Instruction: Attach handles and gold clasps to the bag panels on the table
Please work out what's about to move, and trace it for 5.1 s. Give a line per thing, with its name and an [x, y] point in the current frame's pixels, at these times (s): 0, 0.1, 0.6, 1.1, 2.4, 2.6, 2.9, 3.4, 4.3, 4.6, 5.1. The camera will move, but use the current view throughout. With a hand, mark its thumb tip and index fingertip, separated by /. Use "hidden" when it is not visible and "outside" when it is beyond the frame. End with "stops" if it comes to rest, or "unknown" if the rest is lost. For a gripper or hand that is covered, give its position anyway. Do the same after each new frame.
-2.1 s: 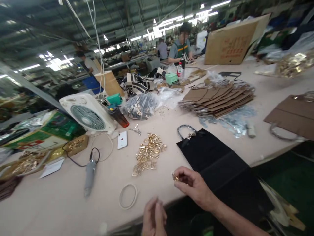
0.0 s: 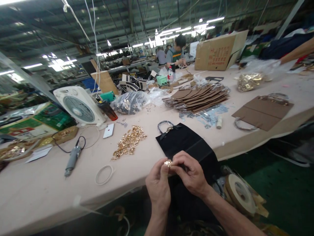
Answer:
black bag panel with handle and beige striped back: [190, 151] [190, 151] [190, 151] [190, 151] [190, 151] [190, 151] [190, 151] [190, 151] [182, 158] [179, 161] [181, 163]
small gold clasp: [168, 163] [168, 164] [174, 162] [173, 160] [175, 159] [175, 157] [178, 160] [178, 141] [169, 145] [165, 137] [169, 138]
left hand: [166, 163]/[166, 160] [165, 163]/[165, 160] [171, 162]/[173, 160] [170, 161]/[174, 158] [171, 161]/[174, 159] [172, 159]/[175, 158] [173, 160]/[178, 159] [160, 144]/[154, 140] [162, 141]/[159, 148] [160, 144]/[156, 155] [160, 149]/[158, 157]
right hand: [173, 166]/[171, 168] [173, 167]/[170, 168] [177, 159]/[175, 162] [176, 164]/[175, 159] [180, 158]/[176, 153] [184, 149]/[173, 154] [179, 153]/[174, 157] [178, 143]/[178, 140] [172, 146]/[170, 147] [169, 137]/[166, 137] [171, 137]/[169, 137]

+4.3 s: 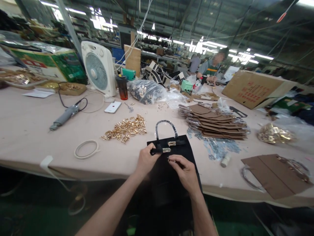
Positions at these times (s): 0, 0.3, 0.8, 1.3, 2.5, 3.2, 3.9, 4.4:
black bag panel with handle and beige striped back: [173, 178] [168, 181] [169, 183] [170, 178] [166, 176] [166, 176] [167, 178] [166, 179]
small gold clasp: [169, 159] [169, 148] [171, 150] [170, 140] [164, 148] [163, 150] [161, 150] [160, 151]
left hand: [162, 149]/[156, 155] [159, 153]/[150, 161] [156, 157]/[150, 164] [155, 155]/[148, 162] [153, 153]/[144, 161] stops
right hand: [171, 163]/[169, 162] [173, 151]/[170, 149] [173, 151]/[171, 149] [173, 140]/[170, 140] [168, 148]/[164, 147] [165, 149]/[161, 149] [165, 152]/[159, 150] [168, 155]/[157, 151]

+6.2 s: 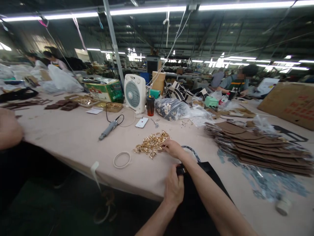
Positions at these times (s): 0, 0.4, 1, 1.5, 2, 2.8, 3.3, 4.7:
black bag panel with handle and beige striped back: [204, 198] [205, 200] [204, 203] [205, 202] [206, 203] [206, 199] [207, 200] [210, 214]
small gold clasp: hidden [166, 136] [186, 172] [186, 170] [186, 171] [182, 172] [183, 173] hidden
small gold clasp: hidden hidden hidden hidden hidden hidden [169, 149] [225, 179]
left hand: [179, 171]/[181, 166] [177, 168]/[171, 159] [178, 166]/[180, 163] [179, 168]/[181, 163] [179, 169]/[181, 164] [180, 171]/[181, 164] [179, 171]/[179, 162] [189, 173]/[197, 170]
right hand: [163, 148]/[161, 149] [166, 137]/[165, 139] [188, 175]/[187, 171] [189, 175]/[188, 171] [186, 175]/[185, 170] [182, 176]/[181, 170] [169, 148]/[166, 149] [224, 180]/[224, 176]

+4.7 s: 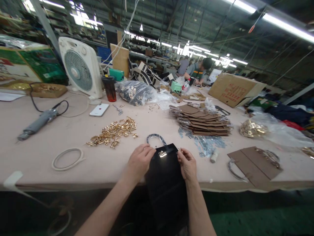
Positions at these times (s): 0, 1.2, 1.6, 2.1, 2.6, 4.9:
small gold clasp: [180, 151] [174, 147] [173, 149] [171, 150] [168, 152] hidden
left hand: [150, 155]/[157, 151] [172, 155]/[165, 146] [168, 147]/[167, 152] [169, 151]/[167, 150] [167, 152]/[166, 151] [134, 155]/[137, 157]
right hand: [179, 153]/[180, 149] [176, 148]/[174, 146] [174, 151]/[172, 149] [173, 153]/[171, 151] [171, 154]/[168, 152] [141, 203]/[135, 187]

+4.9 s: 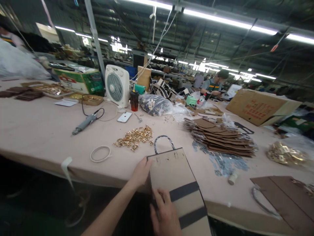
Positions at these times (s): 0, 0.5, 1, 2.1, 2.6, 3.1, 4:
black bag panel with handle and beige striped back: [177, 190] [174, 182] [174, 182] [174, 174] stops
left hand: [152, 159]/[154, 161] [164, 165]/[168, 159] [169, 162]/[168, 162] [171, 160]/[171, 156] [170, 160]/[172, 156] [169, 160]/[172, 154] [173, 159]/[171, 150]
right hand: [155, 205]/[152, 187] [150, 202]/[144, 194] [156, 179]/[153, 177] [138, 136]/[136, 129] [144, 142]/[140, 138] [152, 137]/[148, 133] [233, 157]/[234, 153]

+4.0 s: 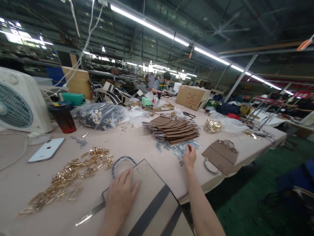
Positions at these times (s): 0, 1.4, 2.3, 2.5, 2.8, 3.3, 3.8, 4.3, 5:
black bag panel with handle and beige striped back: [147, 205] [147, 205] [149, 219] [149, 218] [149, 218] [148, 219] [148, 218] [148, 217] [144, 219]
small silver backing plate: hidden [164, 157] [127, 183] [128, 183] [127, 183] [127, 183] [127, 183] [128, 182] [129, 180]
left hand: [137, 180]/[133, 170] [137, 184]/[132, 173] [137, 184]/[130, 179] [137, 184]/[130, 179] [137, 184]/[130, 176] [138, 185]/[131, 176] [135, 183]/[130, 177] [136, 184]/[130, 178] [136, 185]/[131, 172]
right hand: [188, 147]/[188, 143] [165, 156]/[165, 154] [131, 180]/[128, 182] [131, 179]/[128, 182] [130, 179]/[129, 181] [132, 182]/[130, 186] [131, 179]/[127, 182] [132, 178]/[128, 183] [146, 177]/[144, 169]

